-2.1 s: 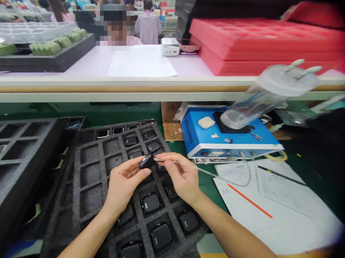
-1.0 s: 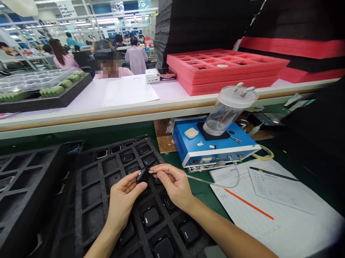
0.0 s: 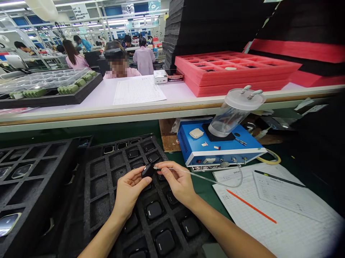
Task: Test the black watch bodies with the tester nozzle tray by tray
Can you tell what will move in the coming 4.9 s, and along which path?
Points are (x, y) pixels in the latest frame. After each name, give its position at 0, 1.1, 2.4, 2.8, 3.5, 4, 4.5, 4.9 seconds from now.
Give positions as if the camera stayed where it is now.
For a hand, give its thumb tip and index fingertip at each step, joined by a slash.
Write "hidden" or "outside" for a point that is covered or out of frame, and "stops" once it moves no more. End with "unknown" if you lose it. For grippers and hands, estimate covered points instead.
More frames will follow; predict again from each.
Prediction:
tester nozzle with clear tube: (157, 168) (158, 166) (158, 173) (155, 175) (157, 179) (160, 172) (159, 170) (156, 172)
black watch body: (148, 171) (147, 169) (119, 180) (122, 177) stops
black watch body: hidden hidden outside outside outside (93, 189) (140, 174) (141, 174)
left hand: (152, 177)/(147, 167) (153, 175)/(146, 165) (117, 188)/(118, 181) (103, 201)/(110, 189) outside (96, 180)/(97, 163) (147, 172)/(147, 164) (151, 177)/(148, 167)
right hand: (162, 168)/(157, 168) (162, 166)/(157, 165) (163, 174)/(159, 172) (161, 176)/(157, 174) (161, 181)/(161, 178) (164, 173)/(160, 171) stops

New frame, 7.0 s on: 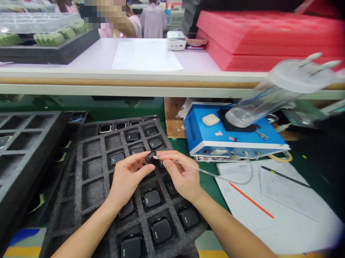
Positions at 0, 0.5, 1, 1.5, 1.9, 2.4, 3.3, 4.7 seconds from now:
black watch body: (151, 157) (149, 155) (148, 155) (148, 155) (149, 155) (151, 157) (150, 155) (112, 143)
left hand: (156, 166)/(151, 153) (157, 163)/(149, 150) (156, 163)/(148, 150) (156, 162)/(148, 149) (156, 163)/(148, 150) (156, 166)/(150, 153) (156, 163)/(148, 150) outside

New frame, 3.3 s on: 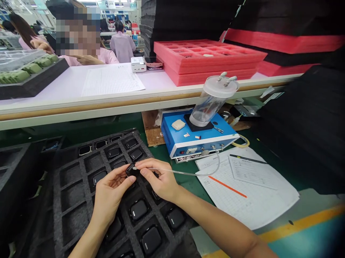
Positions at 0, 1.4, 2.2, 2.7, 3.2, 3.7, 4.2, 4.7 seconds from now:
black watch body: (132, 170) (91, 165) stops
left hand: (135, 177)/(128, 166) outside (125, 175)/(120, 166) (131, 175)/(124, 175) (131, 176)/(125, 175) (131, 177)/(125, 175) (131, 178)/(125, 175) (131, 176)/(124, 171)

